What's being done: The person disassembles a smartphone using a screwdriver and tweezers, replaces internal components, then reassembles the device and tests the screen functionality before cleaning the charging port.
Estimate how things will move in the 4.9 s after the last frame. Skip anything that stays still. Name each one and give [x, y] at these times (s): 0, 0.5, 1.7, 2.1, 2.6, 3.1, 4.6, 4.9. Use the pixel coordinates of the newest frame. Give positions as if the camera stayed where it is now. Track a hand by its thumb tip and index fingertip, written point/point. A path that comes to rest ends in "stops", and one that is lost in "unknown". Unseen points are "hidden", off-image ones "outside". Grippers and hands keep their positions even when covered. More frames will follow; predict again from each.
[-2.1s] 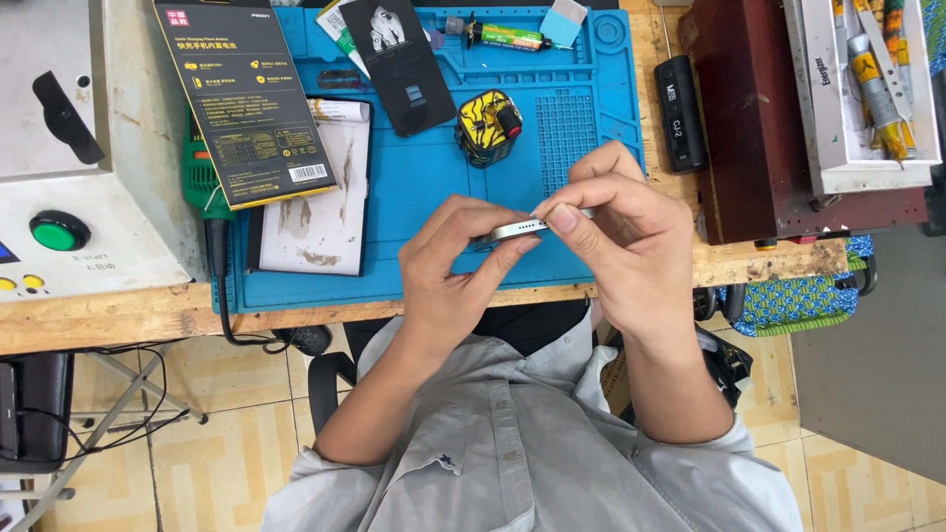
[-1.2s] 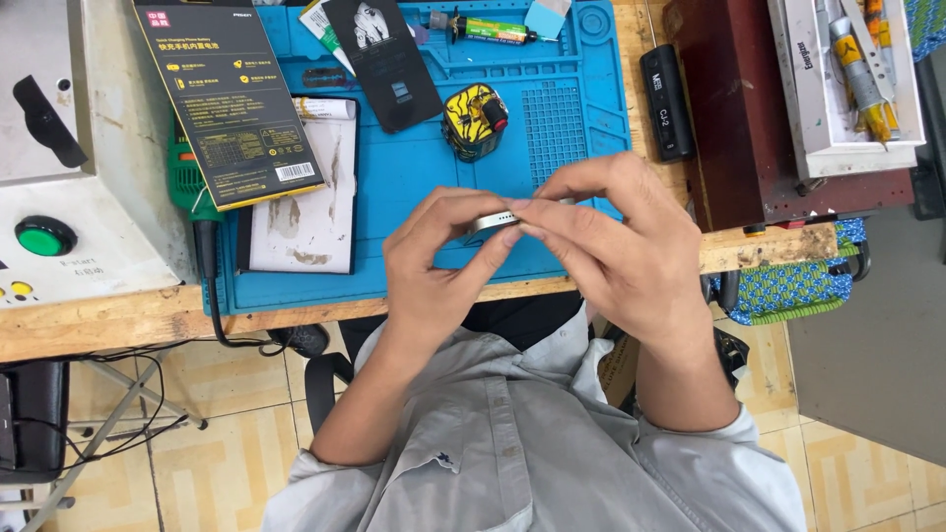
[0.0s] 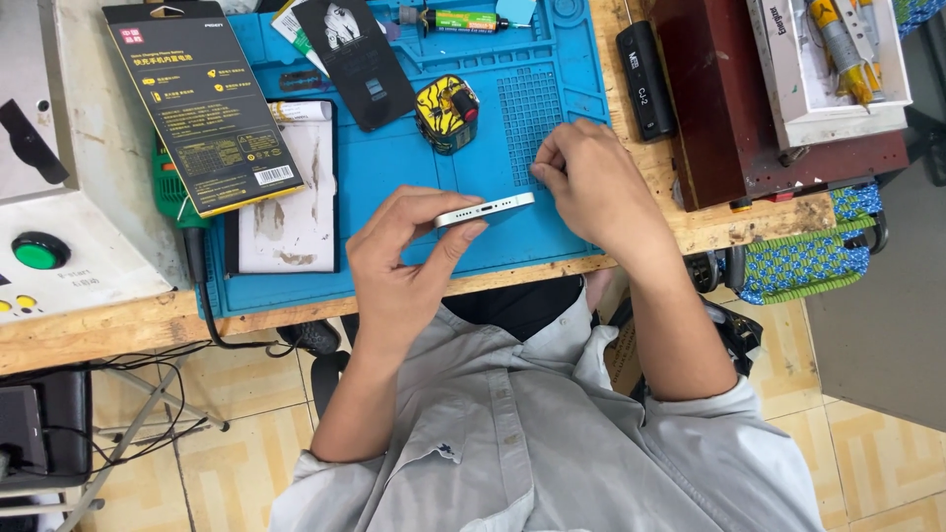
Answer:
silver smartphone: [485, 211] [473, 223] [502, 235] [512, 227] [516, 227] [503, 228] [486, 224] [483, 228]
gray and orange precision screwdriver: hidden hidden hidden hidden hidden hidden outside [920, 4]
left hand: [476, 218]/[473, 200] [489, 225]/[482, 209] [521, 243]/[515, 224] [531, 229]/[525, 215] [528, 228]/[523, 212] [516, 222]/[516, 207] [502, 233]/[495, 213] [498, 237]/[493, 220]
right hand: [544, 169]/[543, 167] [564, 181]/[583, 168] [536, 231]/[583, 220] [550, 236]/[554, 224] [559, 240]/[559, 235] [575, 242]/[515, 224] outside [871, 22]/outside

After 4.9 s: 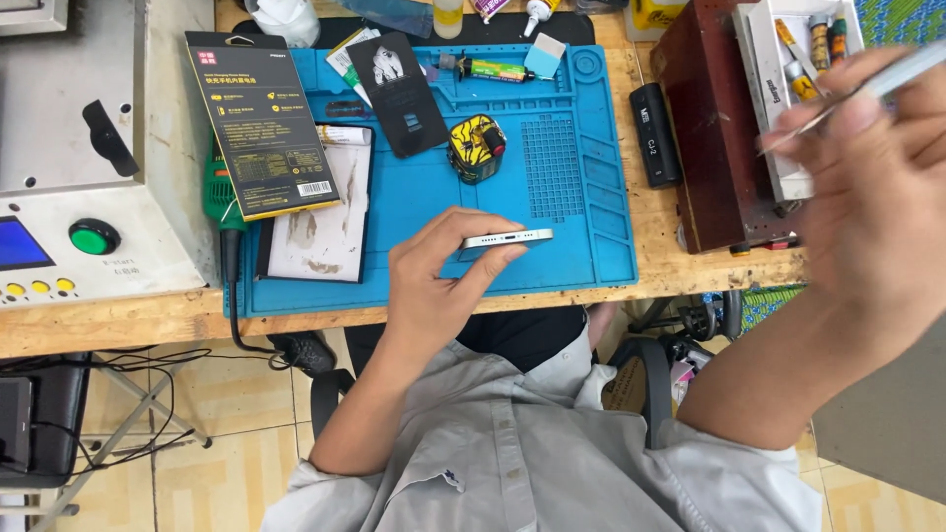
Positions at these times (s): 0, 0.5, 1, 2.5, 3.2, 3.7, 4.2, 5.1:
gray and orange precision screwdriver: [872, 86] [625, 153] [614, 164] [557, 205] [564, 200] [559, 205] [559, 205] [584, 187]
right hand: [834, 97]/[889, 49] [559, 193]/[693, 79] [551, 195]/[675, 97] [546, 225]/[588, 169] [546, 219]/[603, 158] [542, 222]/[584, 168] [546, 223]/[588, 163] [550, 219]/[627, 145]

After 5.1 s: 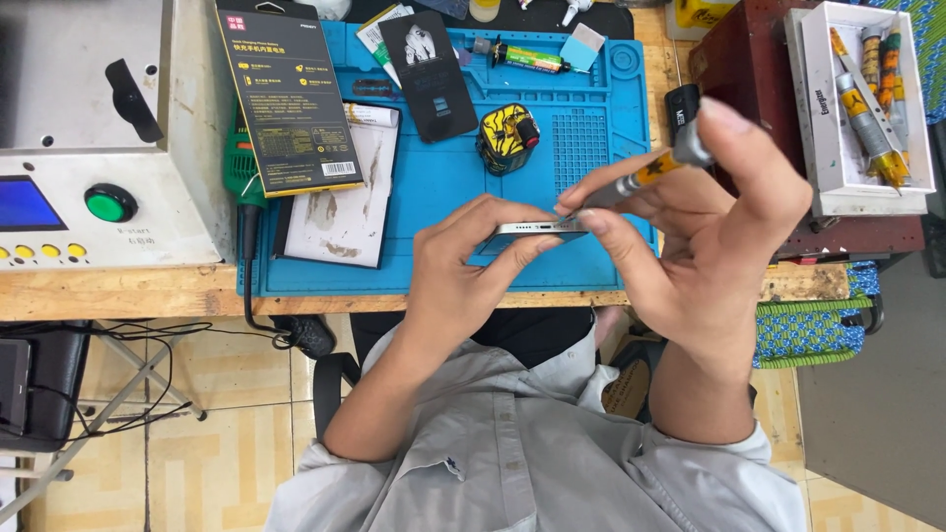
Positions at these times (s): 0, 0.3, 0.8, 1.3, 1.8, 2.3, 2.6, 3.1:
gray and orange precision screwdriver: [639, 179] [661, 155] [638, 179] [659, 167] [640, 178] [601, 203] [590, 207] [585, 213]
right hand: [592, 211]/[700, 136] [608, 184]/[757, 88] [593, 207]/[711, 125] [594, 196]/[745, 112] [582, 194]/[710, 130] [582, 235]/[665, 170] [578, 225]/[634, 161] [558, 218]/[621, 170]

